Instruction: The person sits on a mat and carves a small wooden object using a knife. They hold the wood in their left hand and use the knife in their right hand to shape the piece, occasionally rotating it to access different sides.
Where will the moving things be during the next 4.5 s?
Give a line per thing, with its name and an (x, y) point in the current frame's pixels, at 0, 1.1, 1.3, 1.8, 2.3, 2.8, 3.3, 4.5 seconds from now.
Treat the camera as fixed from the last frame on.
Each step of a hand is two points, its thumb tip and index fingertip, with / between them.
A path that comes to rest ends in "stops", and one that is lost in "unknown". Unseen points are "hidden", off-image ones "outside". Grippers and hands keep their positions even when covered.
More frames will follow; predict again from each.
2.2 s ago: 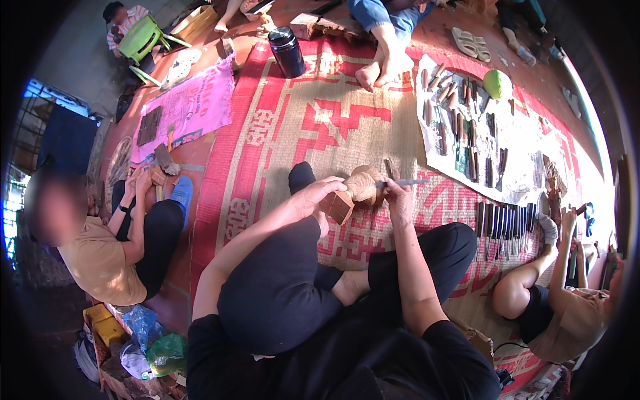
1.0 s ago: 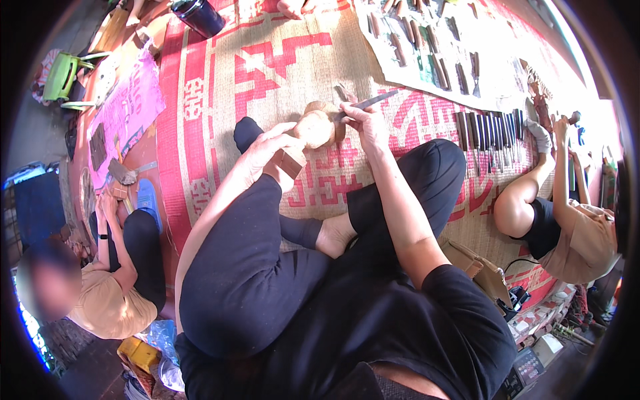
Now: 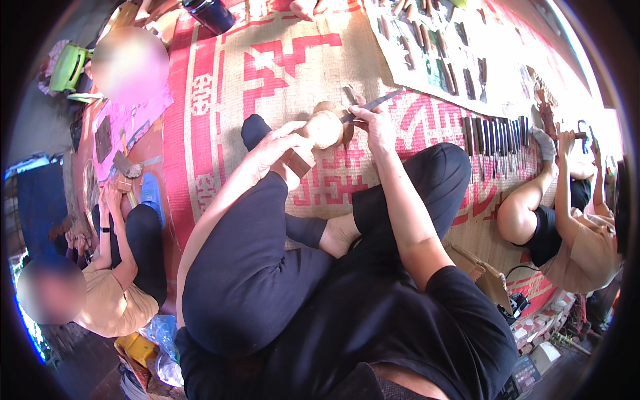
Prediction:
left hand: (305, 141)/(309, 128) (319, 139)/(319, 121) (319, 140)/(320, 122) (321, 136)/(321, 126) (322, 136)/(319, 132) (322, 140)/(321, 139) (322, 138)/(322, 137) (302, 128)/(310, 133)
right hand: (356, 110)/(357, 99) (368, 104)/(367, 99) (365, 106)/(364, 101) (368, 103)/(368, 99) (368, 106)/(369, 101) (367, 107)/(367, 102) (367, 104)/(367, 99) (360, 108)/(362, 106)

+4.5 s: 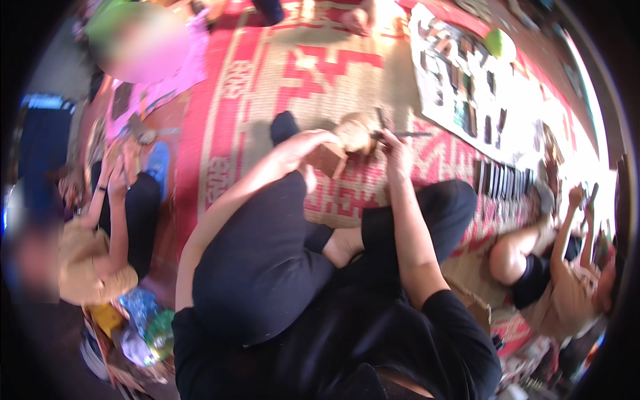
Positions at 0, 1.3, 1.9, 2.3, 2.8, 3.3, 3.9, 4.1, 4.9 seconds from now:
flat steel carving knife: (403, 134) (390, 136) (394, 135) (394, 134) (390, 132) (386, 129) (390, 132) (394, 132) (396, 133)
right hand: (380, 131)/(382, 130) (374, 135)/(374, 135) (375, 135)/(375, 133) (375, 134)/(375, 133) (370, 133)/(370, 126) (368, 132)/(369, 125) (370, 133)/(372, 125) (377, 131)/(375, 126) (376, 133)/(376, 130)

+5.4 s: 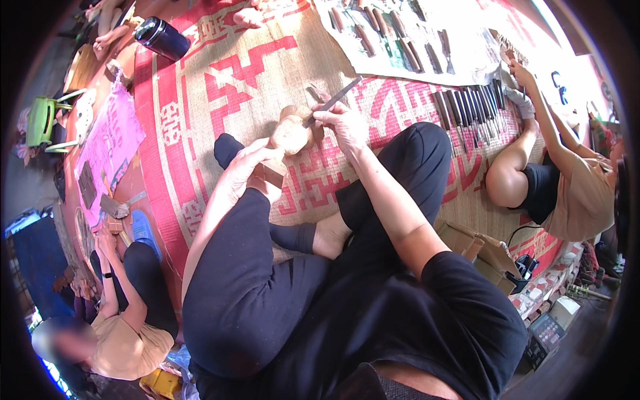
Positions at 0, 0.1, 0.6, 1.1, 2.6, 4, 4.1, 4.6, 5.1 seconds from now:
flat steel carving knife: (335, 99) (336, 104) (341, 106) (340, 103) (342, 100) (353, 102) (354, 103) (350, 104) (343, 105)
right hand: (320, 114)/(319, 109) (319, 117)/(318, 112) (322, 114)/(322, 113) (321, 113)/(321, 110) (323, 111)/(320, 108) (332, 110)/(333, 108) (332, 110)/(332, 108) (326, 114)/(326, 111) (322, 116)/(322, 112)

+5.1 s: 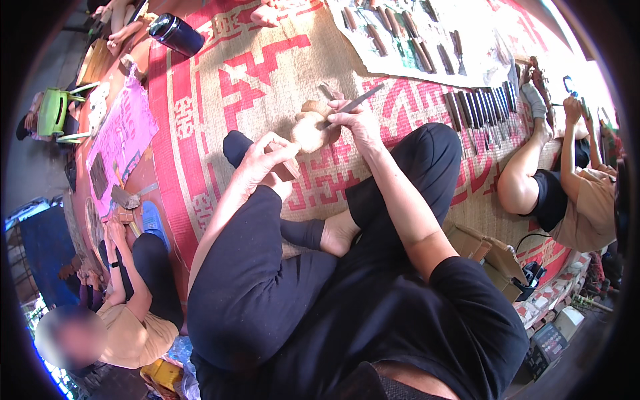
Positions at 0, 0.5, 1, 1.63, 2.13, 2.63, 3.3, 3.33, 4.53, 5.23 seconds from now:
left hand: (293, 151)/(289, 148) (297, 150)/(292, 149) (297, 150)/(292, 147) (291, 144)/(291, 143) (288, 145)/(288, 145) (281, 147)/(282, 143) (286, 148)/(288, 143) (286, 148)/(287, 143) (287, 144)/(288, 144) (283, 142)/(283, 141)
right hand: (334, 114)/(333, 110) (338, 111)/(338, 105) (339, 113)/(340, 108) (340, 109)/(339, 104) (335, 116)/(334, 106) (326, 119)/(325, 108) (334, 112)/(335, 105) (333, 113)/(334, 105) (341, 108)/(344, 110) (347, 100)/(339, 101)

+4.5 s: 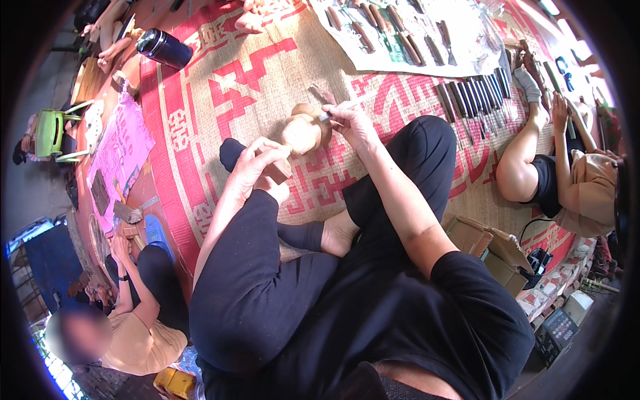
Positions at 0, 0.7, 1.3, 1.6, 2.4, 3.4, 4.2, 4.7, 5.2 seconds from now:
carved wooden figurine with square block: (297, 138) (296, 137) (293, 138) (289, 141) (277, 146) stops
flat steel carving knife: (343, 107) (343, 97) (339, 99) (337, 99) (320, 107) (321, 115) (317, 117) (320, 117) (323, 120)
left hand: (281, 149)/(282, 149) (276, 147)/(277, 146) (275, 147)/(275, 145) (269, 148)/(268, 145) (285, 139)/(283, 139) (279, 140)/(276, 140) (283, 142)/(283, 143) (283, 146)/(283, 146) (283, 150)/(280, 152)
right hand: (332, 108)/(335, 110) (336, 101)/(328, 102) (334, 101)/(322, 107) (330, 102)/(320, 108) (299, 122)/(297, 121) (307, 119)/(303, 119) (304, 124)/(298, 124) (302, 127)/(300, 126) (300, 133)/(300, 131)

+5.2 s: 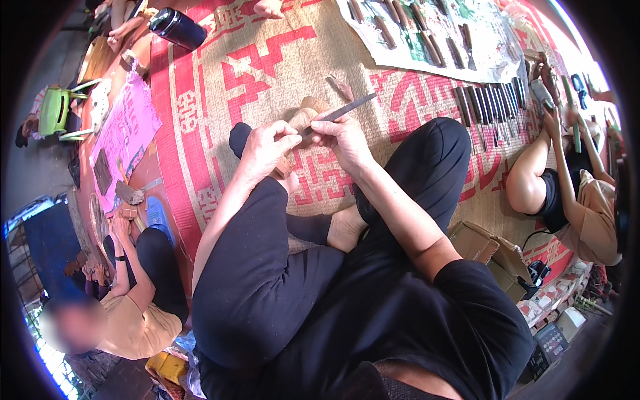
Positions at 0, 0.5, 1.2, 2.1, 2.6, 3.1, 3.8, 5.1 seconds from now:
carved wooden figurine with square block: (300, 126) (300, 126) (305, 129) (311, 108) (296, 109) (279, 121) (304, 128) (336, 132)
flat steel carving knife: (340, 112) (384, 99) (377, 105) (343, 74) (318, 83) (364, 98) (374, 98) (370, 96)
left hand: (296, 139)/(293, 141) (287, 125)/(281, 115) (289, 135)/(292, 118) (290, 91)/(290, 84) (308, 104)/(268, 65) (265, 122)/(251, 112) (285, 141)/(271, 127) (301, 160)/(292, 141)
right hand: (316, 123)/(316, 121) (362, 99)/(364, 97) (353, 112)/(357, 109) (323, 97)/(318, 90) (297, 119)/(292, 112) (336, 113)/(337, 111) (348, 107)/(350, 106) (343, 107)/(345, 101)

